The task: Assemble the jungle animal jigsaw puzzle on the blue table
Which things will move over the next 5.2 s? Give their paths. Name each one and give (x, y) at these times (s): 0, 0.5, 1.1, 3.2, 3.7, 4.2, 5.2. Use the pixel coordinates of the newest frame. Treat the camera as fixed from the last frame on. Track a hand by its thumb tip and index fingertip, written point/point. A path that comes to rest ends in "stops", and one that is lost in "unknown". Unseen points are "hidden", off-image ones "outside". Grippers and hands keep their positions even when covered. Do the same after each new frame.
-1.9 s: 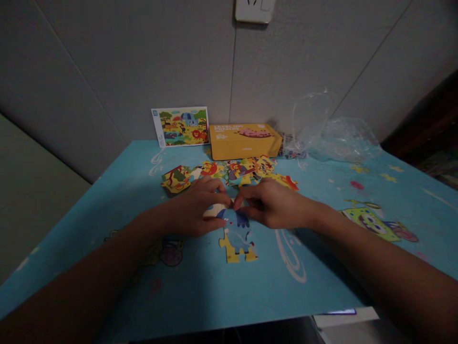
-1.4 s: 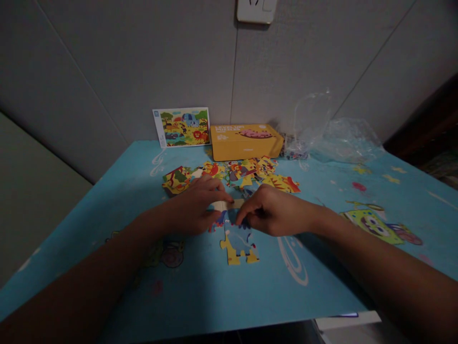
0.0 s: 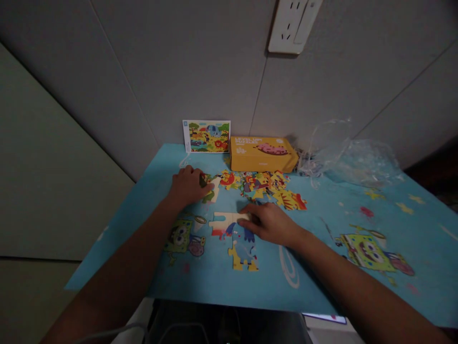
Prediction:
left hand: (211, 184)/(201, 176) (213, 184)/(207, 175) (238, 194)/(240, 196) (215, 185)/(211, 178) (215, 186)/(211, 178) (216, 187)/(211, 179) (204, 178)/(208, 169)
right hand: (243, 223)/(241, 218) (281, 181)/(279, 189) (244, 202)/(247, 209) unknown

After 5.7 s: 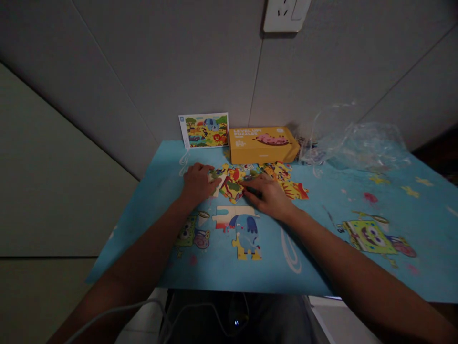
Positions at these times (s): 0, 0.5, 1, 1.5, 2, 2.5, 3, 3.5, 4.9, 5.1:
yellow, red and green puzzle piece: (232, 189) (231, 188) (232, 188) (227, 175) (220, 174) (224, 177) hidden hidden hidden hidden
left hand: (218, 180)/(214, 170) (230, 190)/(233, 178) (229, 183)/(236, 176) (211, 168)/(215, 167) (210, 169)/(212, 167) (216, 174)/(216, 166) (225, 176)/(225, 166) (218, 175)/(219, 172) (231, 180)/(229, 181) (228, 176)/(224, 178)
right hand: (246, 192)/(239, 184) (241, 195)/(232, 186) (241, 194)/(232, 190) (253, 180)/(247, 175) (258, 179)/(253, 178) (248, 186)/(246, 178) (264, 171)/(262, 164) (273, 170)/(273, 169) (245, 191)/(243, 174) (253, 180)/(252, 169)

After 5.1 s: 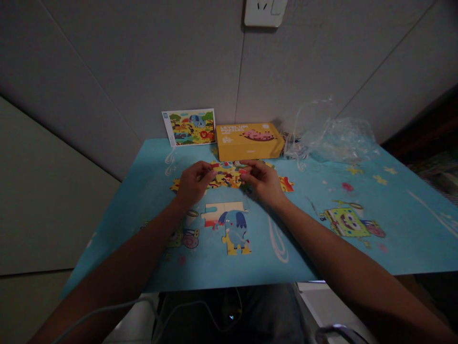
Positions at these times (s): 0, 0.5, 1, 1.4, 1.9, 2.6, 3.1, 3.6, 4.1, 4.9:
yellow puzzle piece with brown animal: (225, 176) (246, 162) (227, 182) (227, 182) (225, 184) (215, 244) (216, 245) (216, 245) (215, 246) (214, 250)
left hand: (215, 173)/(211, 175) (208, 170)/(206, 172) (219, 179)/(221, 171) (218, 179)/(222, 174) (217, 181)/(220, 177) (215, 237)/(213, 228) (211, 235)/(212, 226) (216, 214)/(212, 214) (224, 210)/(225, 203) (221, 211)/(225, 203)
right hand: (240, 175)/(239, 165) (256, 163)/(259, 156) (231, 180)/(230, 177) (229, 181)/(232, 178) (229, 182)/(230, 180) (223, 229)/(222, 230) (222, 228)/(223, 226) (227, 216)/(224, 217) (232, 248)/(217, 245) (244, 193)/(237, 193)

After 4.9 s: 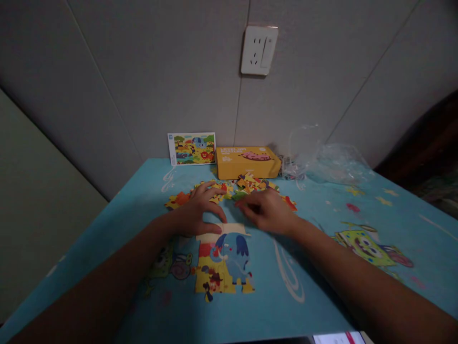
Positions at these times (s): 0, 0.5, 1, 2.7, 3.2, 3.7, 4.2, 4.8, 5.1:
green foliage puzzle piece: (240, 197) (244, 198) (230, 205) (223, 191) stops
left hand: (220, 233)/(224, 224) (217, 207)/(221, 197) (227, 217)/(232, 195) (207, 188)/(213, 185) (203, 190)/(209, 186) (203, 190)/(209, 186) (209, 191)/(210, 184) (215, 197)/(214, 184) (220, 205)/(219, 186)
right hand: (245, 210)/(237, 211) (239, 205)/(246, 195) (234, 214)/(233, 197) unknown

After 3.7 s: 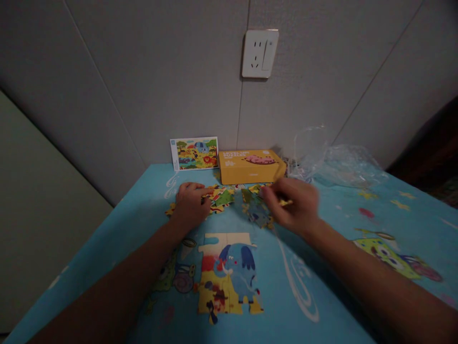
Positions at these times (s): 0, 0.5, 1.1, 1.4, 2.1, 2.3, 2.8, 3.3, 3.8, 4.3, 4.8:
yellow puzzle piece with red patch: hidden hidden (254, 191) (252, 194) (233, 201) (224, 193) (217, 194) hidden hidden hidden hidden
left hand: (206, 196)/(212, 191) (212, 196)/(213, 189) (218, 202)/(217, 189) (223, 211)/(222, 191) (225, 200)/(231, 190) (216, 192)/(221, 184) (214, 192)/(217, 184) (232, 209)/(238, 198) (215, 187)/(217, 185) (219, 192)/(219, 179) (204, 198)/(222, 181)
right hand: (254, 194)/(255, 195) (249, 199)/(252, 187) (253, 197)/(254, 186) (256, 199)/(251, 189) (246, 202)/(229, 194) (249, 201)/(246, 181) (246, 203)/(249, 185) (237, 214)/(235, 185) (248, 203)/(251, 188) (252, 200)/(256, 188) (250, 195)/(254, 182)

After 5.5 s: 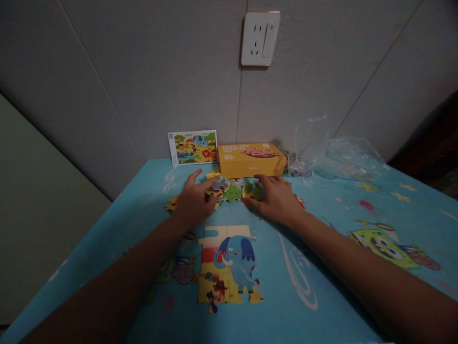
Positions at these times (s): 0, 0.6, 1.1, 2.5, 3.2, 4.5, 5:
orange, yellow and blue puzzle piece: hidden hidden hidden (250, 181) (248, 191) (255, 191) (227, 181)
left hand: (210, 195)/(218, 177) (209, 197)/(218, 184) (229, 214)/(244, 192) (217, 192)/(219, 175) (220, 193)/(227, 181) (223, 197)/(231, 180) (217, 188)/(223, 177)
right hand: (245, 197)/(252, 179) (249, 198)/(252, 180) (251, 188)/(249, 189) (257, 191)/(259, 170) (256, 194)/(257, 177) (258, 192)/(255, 179) (260, 185)/(257, 171)

